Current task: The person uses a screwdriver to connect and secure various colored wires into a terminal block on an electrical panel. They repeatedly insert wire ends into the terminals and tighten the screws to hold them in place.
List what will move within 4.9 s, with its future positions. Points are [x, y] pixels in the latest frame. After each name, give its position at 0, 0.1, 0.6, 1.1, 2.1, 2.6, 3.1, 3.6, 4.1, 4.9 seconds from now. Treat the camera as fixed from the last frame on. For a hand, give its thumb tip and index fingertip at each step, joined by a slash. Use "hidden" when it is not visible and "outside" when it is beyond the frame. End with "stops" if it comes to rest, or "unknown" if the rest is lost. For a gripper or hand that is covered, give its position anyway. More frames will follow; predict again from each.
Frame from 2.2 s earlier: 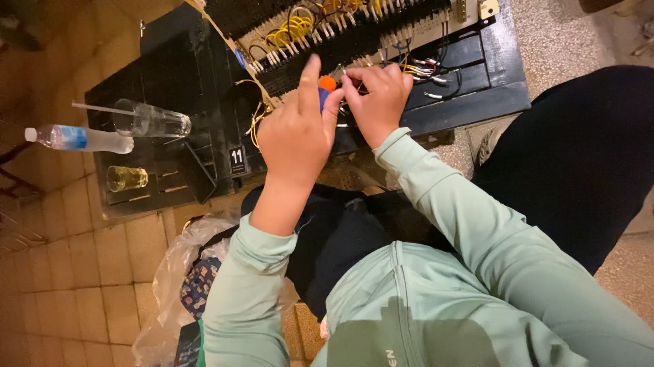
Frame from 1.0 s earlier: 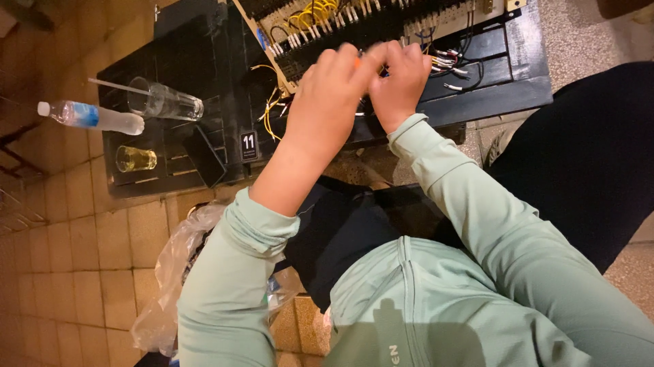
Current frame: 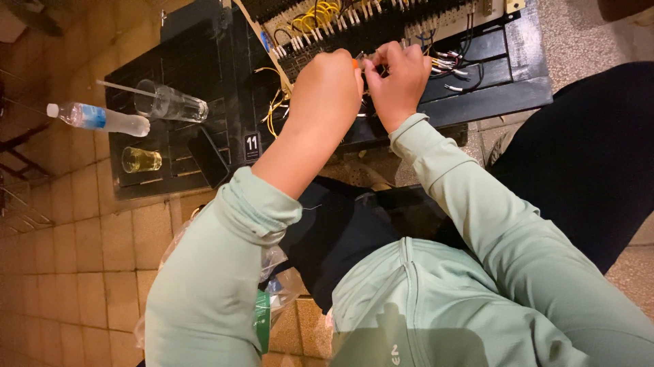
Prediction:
orange and blue screwdriver: [355, 65] hidden hidden hidden hidden hidden hidden hidden [338, 88] [371, 68]
yellow wire with white ends: hidden hidden hidden hidden hidden hidden hidden hidden [379, 76] [392, 76]
left hand: [352, 70]/[342, 82] [348, 79]/[350, 76] [338, 87]/[341, 88] [349, 83]/[354, 79] [358, 79]/[371, 71] [363, 84]/[373, 67] [361, 77]/[365, 72] [359, 83]/[374, 62] [341, 98]/[330, 97] [372, 80]/[370, 72]
right hand: [369, 60]/[378, 65] [374, 63]/[378, 66] [370, 60]/[378, 67] [374, 61]/[375, 65] [377, 62]/[377, 63] [369, 59]/[379, 66] [372, 60]/[379, 65] [380, 66]/[384, 65] [390, 67]/[398, 62] [404, 55]/[405, 48]

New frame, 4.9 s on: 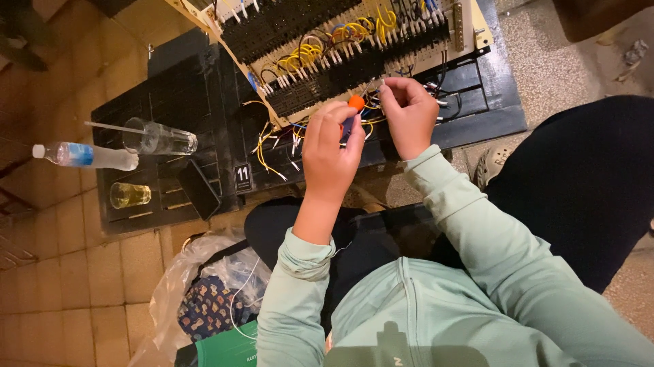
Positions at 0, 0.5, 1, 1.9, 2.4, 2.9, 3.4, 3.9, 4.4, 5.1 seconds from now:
orange and blue screwdriver: [355, 106] [376, 89] [374, 91] [372, 95] [375, 93] [378, 91] [363, 118] [346, 146] [329, 176] [329, 189]
left hand: [356, 117]/[354, 110] [386, 108]/[389, 91] [402, 110]/[387, 68] [384, 114]/[401, 67] [376, 100]/[378, 68] [393, 94]/[378, 54] [380, 103]/[402, 64] [400, 99]/[378, 102] [298, 182]/[303, 189] [301, 198]/[307, 199]
right hand: [385, 87]/[385, 81] [385, 91]/[383, 90] [381, 90]/[380, 89] [383, 92]/[387, 101] [382, 91]/[379, 95] [383, 91]/[383, 92] [384, 92]/[384, 96] [395, 98]/[386, 97] [383, 88]/[381, 91] [383, 88]/[379, 91]

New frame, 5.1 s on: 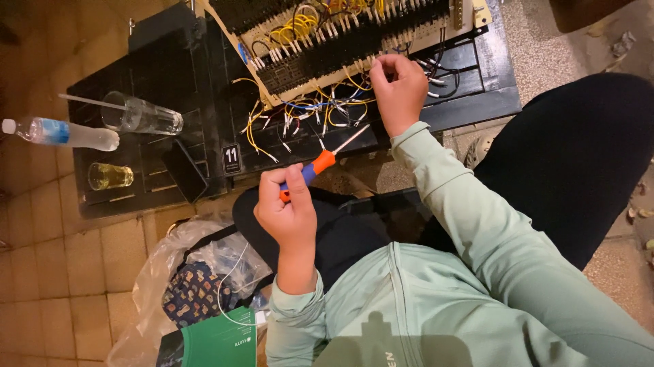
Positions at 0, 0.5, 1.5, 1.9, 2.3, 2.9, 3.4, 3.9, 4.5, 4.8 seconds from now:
orange and blue screwdriver: [322, 163] [334, 97] hidden hidden hidden [361, 76] [358, 73] [364, 74] stops
left hand: [292, 172]/[299, 174] [321, 118]/[305, 101] [371, 94]/[372, 65] [367, 96]/[371, 67] [366, 105]/[375, 72] [360, 97]/[374, 82] [364, 91]/[368, 75] [368, 92]/[378, 62] [380, 97]/[388, 74] [380, 96]/[383, 71]
right hand: [378, 63]/[374, 66] [374, 58]/[383, 48] [381, 58]/[381, 47] [380, 52]/[381, 48] [377, 57]/[385, 47] stops

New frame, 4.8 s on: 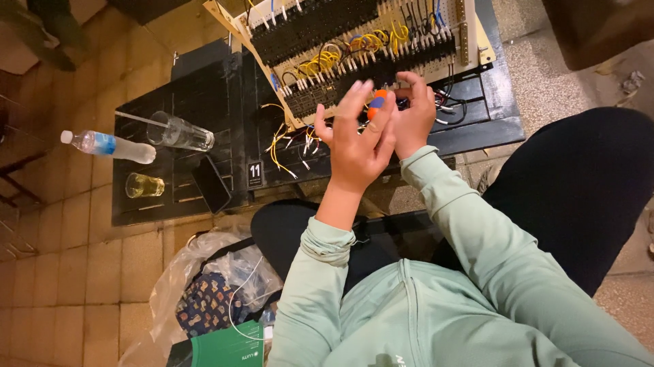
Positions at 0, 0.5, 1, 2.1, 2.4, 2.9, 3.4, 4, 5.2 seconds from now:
orange and blue screwdriver: [379, 100] [380, 100] hidden [402, 188] [403, 191] [406, 205] [377, 191] [351, 187] [359, 190]
short black wire with white ends: hidden hidden hidden [447, 106] [449, 108] [428, 125] [389, 123] [382, 145] [367, 146]
left hand: [391, 119]/[394, 97] [386, 120]/[392, 101] [375, 115]/[398, 95] [383, 164]/[388, 147] [384, 166]/[390, 149] [413, 169]/[419, 153] [376, 151]/[372, 130] [388, 173]/[370, 183] [358, 161]/[351, 170]
right hand: [389, 95]/[398, 77] [389, 93]/[398, 77] [429, 79]/[427, 76] [447, 108]/[448, 99] [452, 107]/[457, 101] [427, 121]/[427, 108] [398, 131]/[397, 115] [384, 139]/[386, 126] [380, 147]/[376, 148]

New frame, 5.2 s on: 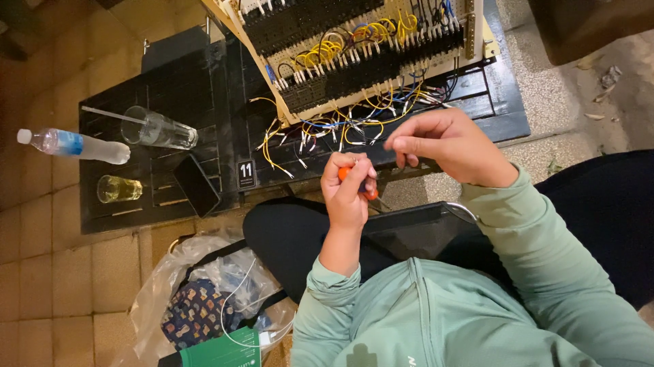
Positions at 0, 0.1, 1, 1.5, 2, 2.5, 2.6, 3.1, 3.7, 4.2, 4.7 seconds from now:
orange and blue screwdriver: [367, 191] [365, 189] [353, 100] [358, 101] [381, 107] [371, 104] [369, 107] [368, 99] [365, 96] [364, 99] [369, 92]
short black wire with white ends: [376, 145] [374, 143] [368, 106] [368, 107] [367, 103] [367, 98] [367, 97] [368, 97] hidden hidden hidden
left hand: [365, 160]/[358, 170] [361, 154]/[358, 159] [356, 112]/[346, 109] [363, 115]/[356, 109] [397, 135]/[408, 117] [382, 123]/[371, 97] [382, 121]/[361, 97] [372, 110]/[364, 76] [372, 103]/[359, 71] [364, 119]/[392, 82] [381, 102]/[396, 79]
right hand: [393, 146]/[388, 147] [392, 145]/[386, 137] [370, 97]/[370, 92] [368, 95]/[368, 92] [369, 98]/[369, 94] [364, 96]/[366, 93] [365, 96]/[368, 93] [367, 93]/[368, 89] [368, 90]/[378, 87] [375, 89]/[379, 84] [374, 91]/[377, 82]

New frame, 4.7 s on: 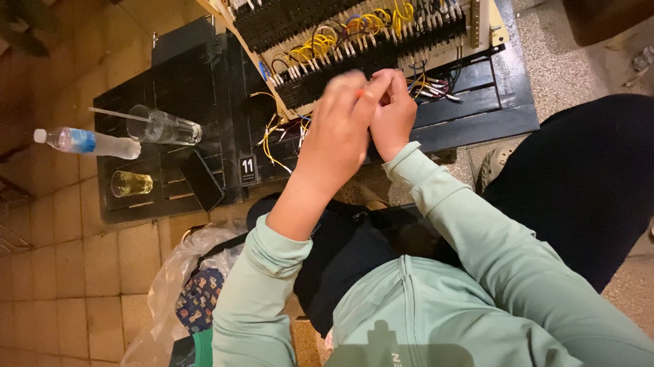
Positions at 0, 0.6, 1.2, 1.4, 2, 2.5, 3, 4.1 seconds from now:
orange and blue screwdriver: [359, 94] hidden hidden hidden [305, 107] [311, 113] hidden [323, 104]
left hand: [372, 104]/[387, 80] [361, 112]/[381, 91] [359, 102]/[368, 96] [348, 105]/[352, 101] [303, 114]/[303, 101] [311, 122]/[311, 110] [325, 116]/[327, 99] [326, 102]/[317, 78]
right hand: [374, 86]/[376, 77] [366, 94]/[371, 85] [372, 98]/[382, 107] [365, 114]/[358, 107] [360, 118]/[359, 116] [339, 112]/[342, 100] [350, 100]/[351, 99] [350, 99]/[349, 103]

